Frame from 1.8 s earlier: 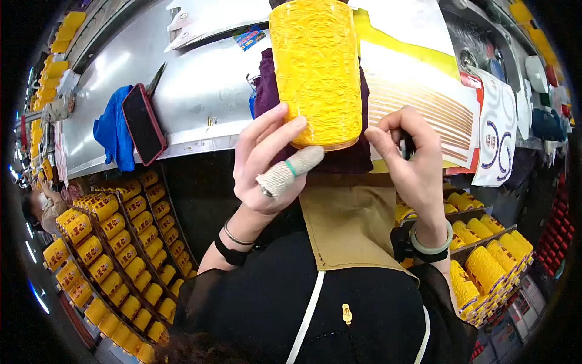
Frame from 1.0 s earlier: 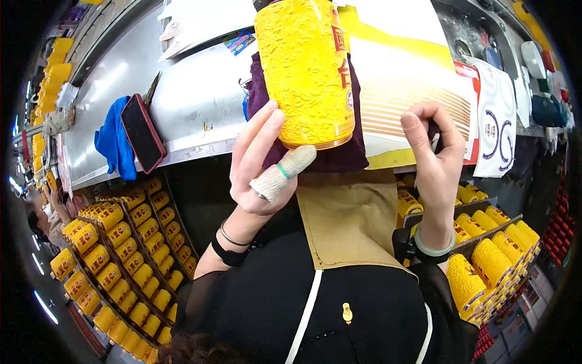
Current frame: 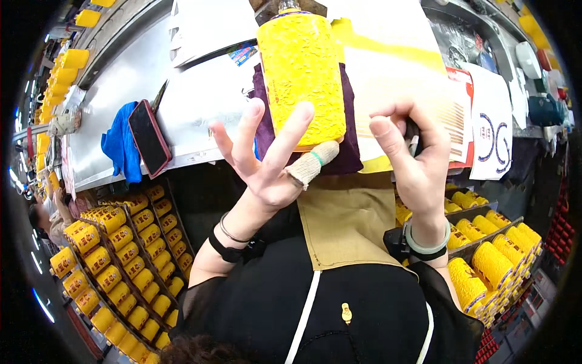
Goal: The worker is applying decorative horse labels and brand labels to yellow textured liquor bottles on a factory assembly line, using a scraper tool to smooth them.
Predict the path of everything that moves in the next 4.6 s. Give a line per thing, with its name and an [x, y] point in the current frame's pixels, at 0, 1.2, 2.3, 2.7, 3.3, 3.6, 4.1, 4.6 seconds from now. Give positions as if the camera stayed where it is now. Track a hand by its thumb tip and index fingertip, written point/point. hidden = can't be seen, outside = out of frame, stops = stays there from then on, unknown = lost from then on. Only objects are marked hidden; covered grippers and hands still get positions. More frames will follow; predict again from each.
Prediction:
black scraper with green edge: [413, 138] [420, 146] [418, 49] [493, 80] [486, 45] [456, 43] [361, 132] [366, 140]
red calligraphy label: hidden hidden hidden hidden [478, 43] [435, 42] [319, 111] [320, 113]
left hand: [316, 145]/[326, 138] [321, 148]/[331, 142] [304, 143]/[269, 94] [304, 139]/[269, 90] [292, 143]/[267, 96] [306, 140]/[279, 85] [326, 154]/[271, 78] [305, 119]/[265, 64]
right hand: [367, 123]/[378, 121] [388, 132]/[396, 130] [404, 47]/[403, 33] [482, 77]/[483, 71] [474, 57]/[477, 59] [437, 39]/[438, 40] [327, 109]/[339, 90] [329, 111]/[342, 92]

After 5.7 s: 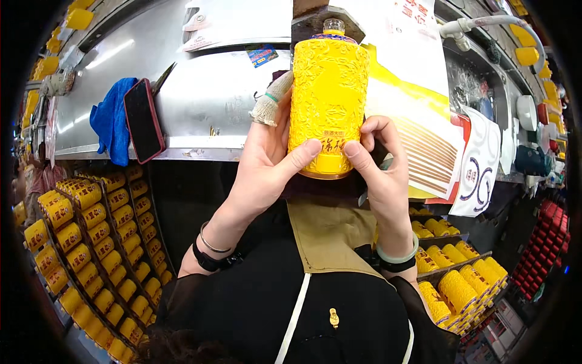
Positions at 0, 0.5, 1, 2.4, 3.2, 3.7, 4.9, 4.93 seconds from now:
black scraper with green edge: [378, 173] [379, 173] [380, 171] [378, 162] [388, 151] [411, 105] outside outside
left hand: [320, 144]/[291, 80] [323, 146]/[291, 81] [308, 135]/[287, 81] [321, 143]/[290, 80] [324, 143]/[293, 80] [342, 186]/[341, 141] [264, 102]/[251, 60] [264, 102]/[250, 61]
right hand: [342, 147]/[360, 131] [342, 148]/[360, 130] [346, 145]/[360, 131] [339, 150]/[358, 130] [381, 142]/[384, 122] [408, 91]/[408, 69] outside outside

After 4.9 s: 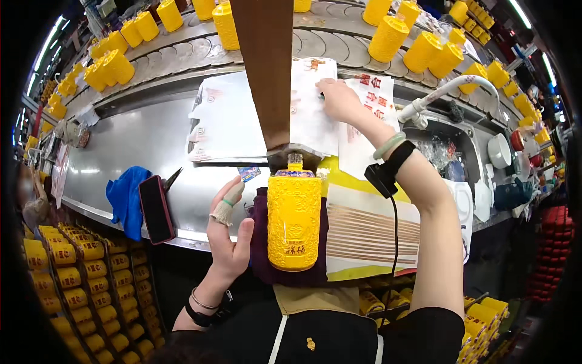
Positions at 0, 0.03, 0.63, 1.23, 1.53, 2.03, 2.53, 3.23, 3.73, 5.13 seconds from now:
black scraper with green edge: [323, 95] [322, 91] [360, 98] [398, 107] [417, 113] [420, 150] [327, 215] [340, 224] stops
brown horse label: [315, 65] [315, 65] [313, 64] [345, 62] [400, 121] [415, 156] [386, 171] [296, 212] [295, 215] [291, 214]
left hand: [250, 218]/[240, 184] [249, 217]/[239, 185] [240, 207]/[231, 181] [238, 209]/[235, 181] [240, 215]/[239, 189] [266, 224]/[264, 194] [293, 218]/[273, 178] [289, 210]/[278, 179] [282, 212]/[275, 180] [292, 231]/[274, 185]
right hand: [326, 98]/[320, 89] [328, 93]/[322, 83] [318, 63]/[328, 55] [344, 56]/[343, 54] [408, 116]/[403, 117] [420, 152]/[420, 150] [316, 211]/[300, 197] [312, 213]/[324, 200] [314, 213]/[326, 203] [317, 215]/[329, 200]

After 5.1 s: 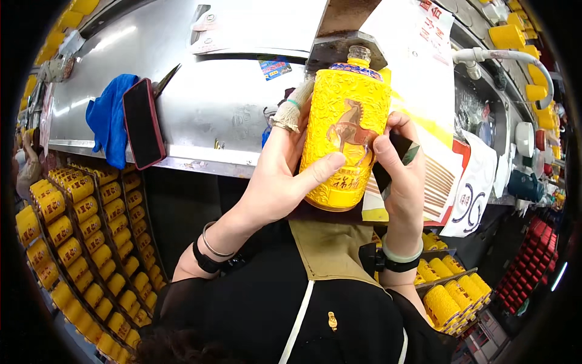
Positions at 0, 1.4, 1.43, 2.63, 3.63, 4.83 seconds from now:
black scraper with green edge: [396, 159] [398, 161] [398, 161] [434, 102] [391, 148] [395, 149]
left hand: [341, 156]/[315, 88] [346, 161]/[315, 90] [345, 161]/[315, 90] [347, 179]/[307, 92] [340, 124]/[315, 73] [341, 126]/[318, 75]
right hand: [373, 139]/[385, 123] [372, 143]/[386, 125] [372, 142]/[386, 125] [434, 102]/[433, 73] [359, 135]/[375, 106] [361, 138]/[379, 107]

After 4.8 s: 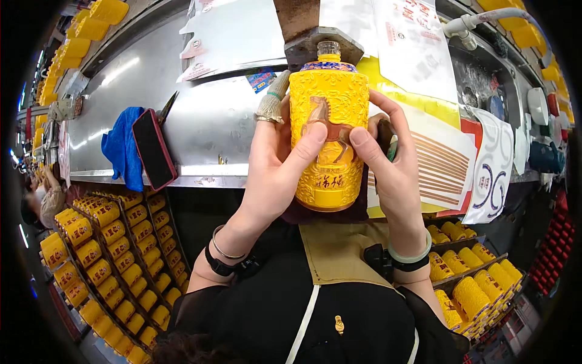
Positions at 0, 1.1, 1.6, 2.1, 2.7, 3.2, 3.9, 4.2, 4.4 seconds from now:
black scraper with green edge: [387, 138] [385, 138] [383, 124] [384, 122] [391, 138] [384, 136] [383, 141] [385, 139] [383, 136]
red calligraphy label: [329, 179] [331, 179] [330, 180] [332, 180] [315, 180] [323, 181] [331, 182] stops
left hand: [319, 125]/[294, 79] [321, 127]/[301, 78] [317, 137]/[296, 84] [318, 134]/[298, 85] [312, 122]/[308, 88] [323, 123]/[307, 85] [310, 118]/[301, 85] stops
right hand: [346, 134]/[365, 98] [344, 135]/[363, 98] [331, 125]/[369, 72] [331, 115]/[363, 71] [351, 126]/[367, 93] [342, 128]/[362, 93] [337, 147]/[362, 95] [337, 148]/[364, 95] [338, 140]/[362, 93]

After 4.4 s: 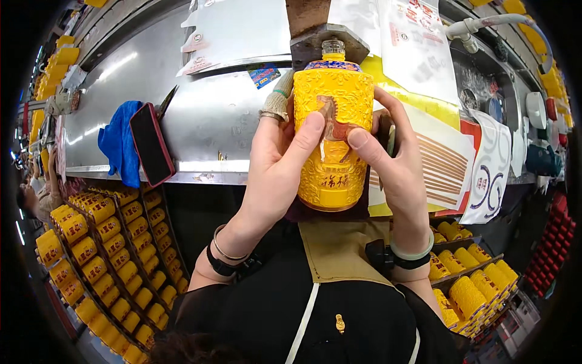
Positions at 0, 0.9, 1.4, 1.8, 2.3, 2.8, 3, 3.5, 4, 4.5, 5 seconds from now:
black scraper with green edge: [387, 135] [386, 135] [388, 142] [381, 103] [360, 172] [394, 141] [384, 138] [392, 135] [385, 132] stops
red calligraphy label: [335, 179] [337, 180] [336, 180] [336, 179] [330, 172] [321, 177] [322, 177] [322, 179] [322, 177] [323, 178] [328, 180]
brown horse label: [337, 129] [336, 129] [341, 131] [342, 132] [335, 129] [327, 130] [324, 130] [328, 132] [328, 132] [315, 129] [314, 128]
left hand: [315, 115]/[304, 80] [317, 118]/[302, 81] [317, 122]/[304, 83] [327, 126]/[304, 84] [347, 225]/[296, 106] [339, 197]/[302, 110] [336, 192]/[305, 110] [339, 194]/[320, 112] unknown
right hand: [343, 137]/[366, 91] [339, 126]/[368, 89] [393, 115]/[387, 86] [387, 104]/[385, 63] [374, 202]/[361, 185] [363, 127]/[382, 89] [337, 130]/[371, 91] [370, 120]/[372, 96] [345, 130]/[366, 94] [358, 122]/[366, 92] [361, 119]/[364, 92]

